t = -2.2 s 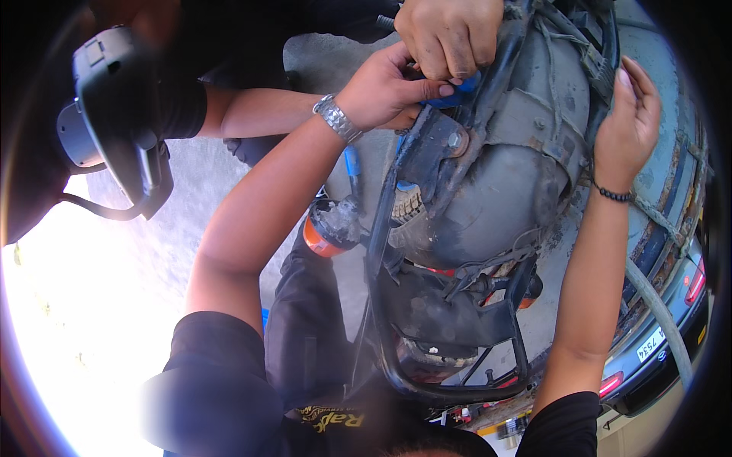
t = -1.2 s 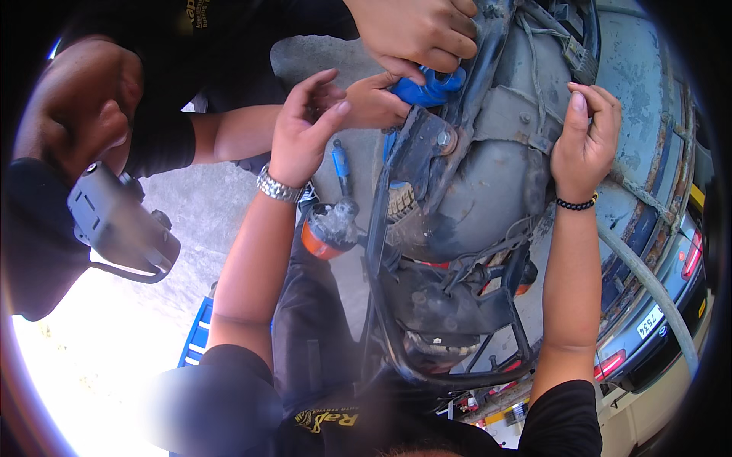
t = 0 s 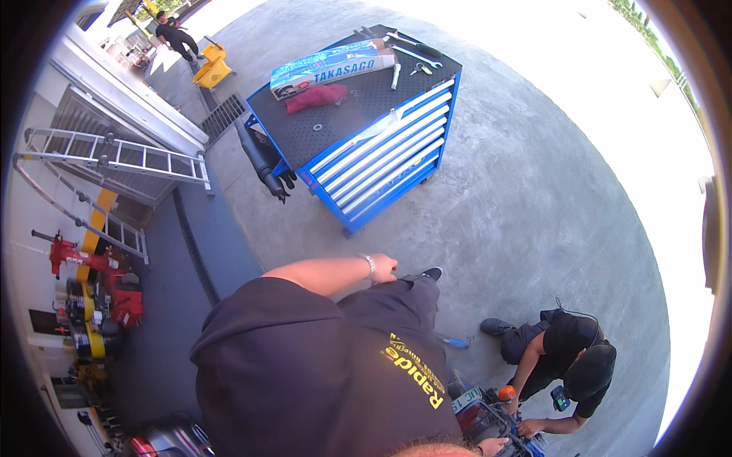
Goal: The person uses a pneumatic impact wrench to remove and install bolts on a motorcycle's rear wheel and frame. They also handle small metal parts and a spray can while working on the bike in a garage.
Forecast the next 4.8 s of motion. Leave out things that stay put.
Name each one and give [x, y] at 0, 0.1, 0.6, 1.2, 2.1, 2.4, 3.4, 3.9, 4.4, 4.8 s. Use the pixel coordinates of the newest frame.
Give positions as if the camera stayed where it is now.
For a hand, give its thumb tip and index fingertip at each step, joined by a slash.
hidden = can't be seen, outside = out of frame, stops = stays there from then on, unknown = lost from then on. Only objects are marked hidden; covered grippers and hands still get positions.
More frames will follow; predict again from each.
left hand: [396, 279]/[393, 269] [391, 269]/[389, 259] [364, 105]/[354, 98] [413, 226]/[417, 222] [464, 272]/[466, 256] [476, 280]/[477, 269] [489, 303]/[492, 293] [498, 313]/[505, 303] [470, 392]/[476, 389] [494, 384]/[498, 384]
right hand: [505, 437]/[500, 441] [507, 437]/[502, 442] [501, 421]/[503, 427] [396, 321]/[394, 324] [402, 349]/[398, 360] [400, 344]/[395, 349] [391, 343]/[394, 338] [382, 342]/[378, 341] [395, 323]/[386, 317] [415, 296]/[409, 291]

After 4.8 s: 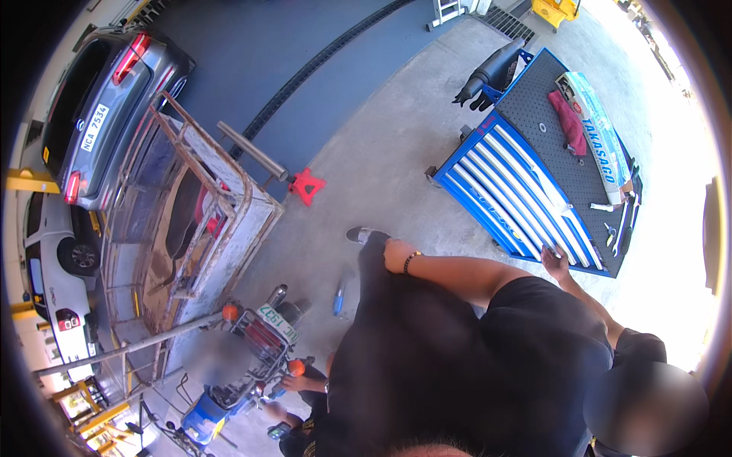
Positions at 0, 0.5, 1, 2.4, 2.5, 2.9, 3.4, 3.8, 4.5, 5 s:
metal pliers: hidden [383, 248] [446, 176] hidden hidden hidden hidden hidden hidden hidden
left hand: [304, 356]/[305, 359] [284, 383]/[288, 388] [305, 352]/[307, 358] [373, 327]/[391, 330] [375, 322]/[391, 321] [347, 316]/[365, 319] [276, 365]/[285, 370] [281, 366]/[286, 365] [277, 364]/[281, 369] [389, 283]/[403, 285]
right hand: [386, 259]/[390, 251] [394, 249]/[386, 239] [459, 172]/[446, 169] [223, 272]/[210, 270] [221, 273]/[203, 271] [209, 301]/[201, 303] [241, 343]/[238, 341] [244, 348]/[244, 348] [242, 344]/[242, 341] [214, 297]/[216, 298]

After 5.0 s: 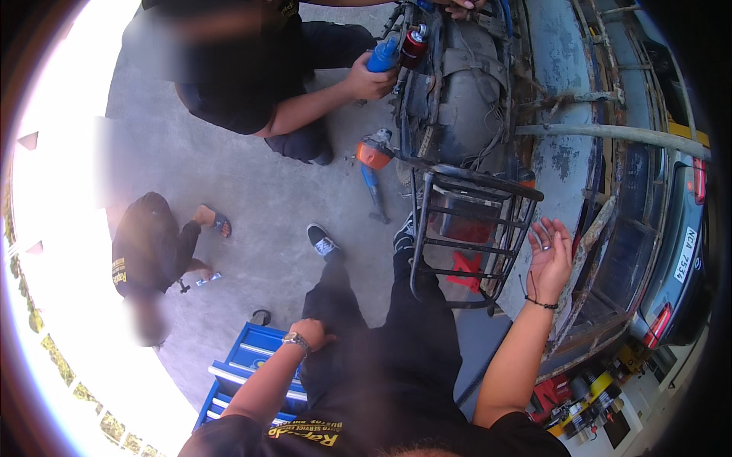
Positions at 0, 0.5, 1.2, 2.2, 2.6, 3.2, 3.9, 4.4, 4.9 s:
blue and black shock absorber: [381, 59] [381, 59] [381, 59] [381, 59] [344, 98] [359, 102] [367, 98] [367, 98] [369, 91]
dark steel bolt: hidden hidden [369, 134] [320, 112] [351, 121] [371, 131] [376, 134] hidden hidden
left hand: [335, 337]/[319, 332] [315, 369]/[310, 364] [375, 138]/[376, 130] [318, 115]/[316, 113] [345, 120]/[344, 116] [367, 128]/[362, 124] [370, 127]/[372, 121] [371, 122]/[375, 116] [372, 116]/[372, 123]
right hand: [556, 235]/[551, 224] [422, 379]/[436, 383] [352, 209]/[352, 202] [358, 194]/[354, 186] [358, 143]/[365, 129] [375, 129]/[376, 124] [382, 130]/[383, 125] [376, 130]/[385, 125] [375, 126]/[385, 125]

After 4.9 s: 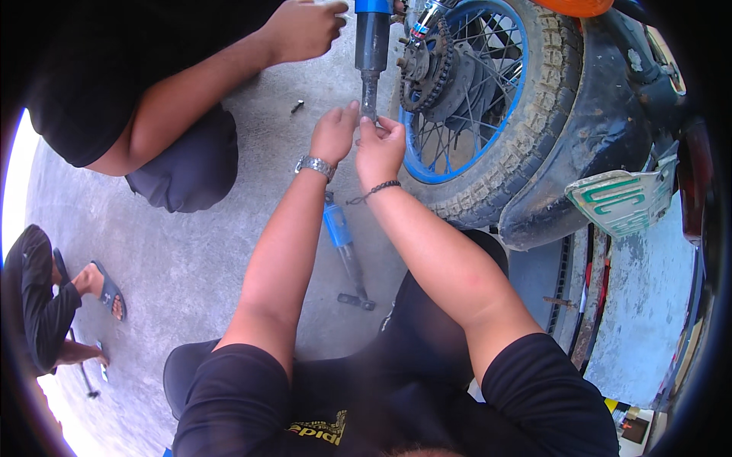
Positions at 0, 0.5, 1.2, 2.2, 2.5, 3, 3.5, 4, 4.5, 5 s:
blue and black shock absorber: [373, 23] [378, 21] [374, 21] [360, 33] [367, 33] [368, 27] [377, 23] [381, 25] stops
dark steel bolt: hidden hidden hidden hidden [330, 154] [346, 116] [375, 129] [381, 132] stops
left hand: [354, 105]/[350, 124] [357, 100]/[358, 125] [361, 109]/[357, 122] [316, 193]/[323, 186] [327, 163]/[325, 154] [341, 128]/[337, 111] [369, 138]/[364, 121] [374, 137]/[368, 121] stops
right hand: [364, 117]/[378, 119] [373, 118]/[394, 118] [386, 122]/[389, 119] [365, 154]/[378, 133] [373, 155]/[389, 134] [380, 151]/[397, 131] [387, 144]/[397, 128] [390, 140]/[393, 130] stops

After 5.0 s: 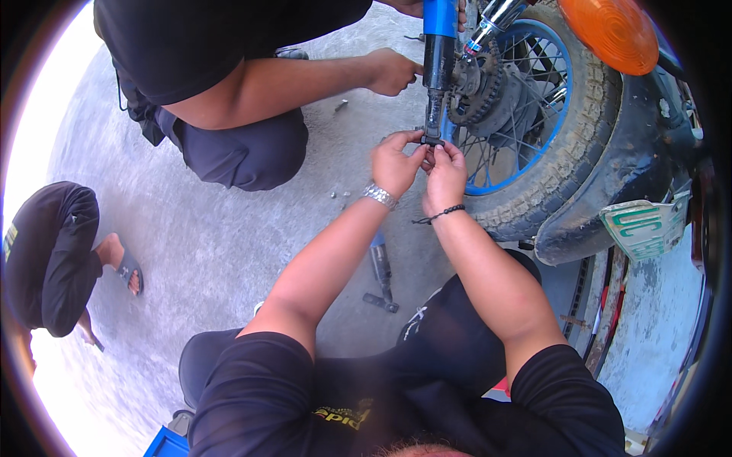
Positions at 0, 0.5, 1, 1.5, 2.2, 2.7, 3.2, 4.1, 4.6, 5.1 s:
blue and black shock absorber: [377, 248] [377, 248] [377, 248] [377, 248] [377, 248] [377, 248] [377, 248] [379, 257] [417, 282] [389, 242]
blue and black shock absorber: [439, 41] [437, 41] [436, 42] [437, 42] [437, 26] [440, 19] [371, 32] stops
dark steel bolt: [431, 141] [430, 141] [430, 141] [433, 142] [434, 141] [326, 177] [316, 183] stops
left hand: [425, 147]/[418, 132] [425, 147]/[416, 135] [425, 147]/[417, 134] [428, 148]/[418, 134] [426, 145]/[417, 135] [325, 179]/[316, 181] [314, 185]/[306, 184] [376, 282]/[383, 279] [397, 285]/[418, 284] [373, 245]/[390, 220]
right hand: [439, 146]/[437, 142] [438, 146]/[436, 143] [438, 144]/[436, 142] [440, 145]/[437, 142] [453, 133]/[446, 128] [461, 125]/[452, 120] [455, 136]/[429, 120] [373, 220]/[367, 203] [444, 238]/[430, 200] [427, 205]/[416, 231]

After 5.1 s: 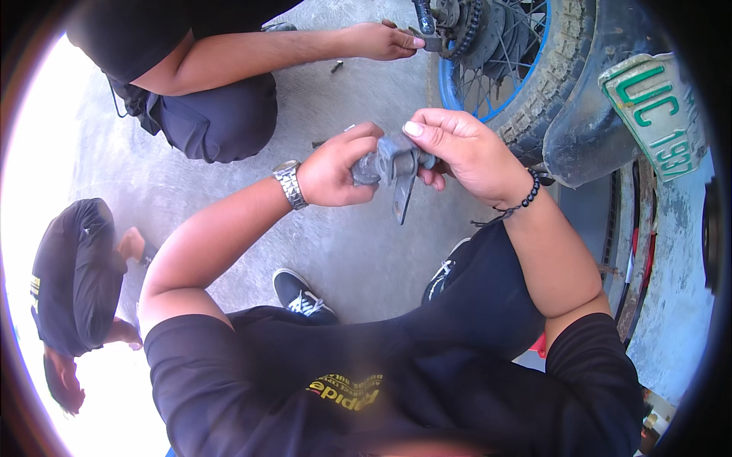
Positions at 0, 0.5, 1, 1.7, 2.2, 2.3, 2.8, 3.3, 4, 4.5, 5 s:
blue and black shock absorber: [372, 167] [280, 189] [253, 212] [251, 203] [250, 211] [250, 211] [251, 211] [260, 211] [251, 203] [265, 197] [292, 186]
dark steel bolt: [336, 66] [336, 66] [336, 66] [336, 66] [338, 74] [338, 77] [340, 85] [311, 171] [303, 171] hidden hidden
left hand: [370, 186]/[383, 156] [289, 206]/[293, 183] [273, 223]/[283, 205] [275, 209]/[263, 206] [280, 278]/[279, 280] [261, 269]/[259, 270] [252, 228]/[256, 204] [258, 216]/[264, 200] [258, 209]/[250, 184] [270, 216]/[264, 181] [306, 228]/[292, 163]
right hand: [406, 122]/[403, 154] [349, 131]/[350, 144] [350, 190]/[357, 186] [343, 251]/[343, 238] [369, 194]/[370, 189] [360, 116]/[361, 107] [344, 87]/[344, 81] [322, 176]/[318, 169] [310, 164]/[303, 163] [304, 193]/[285, 148] [292, 150]/[271, 124]

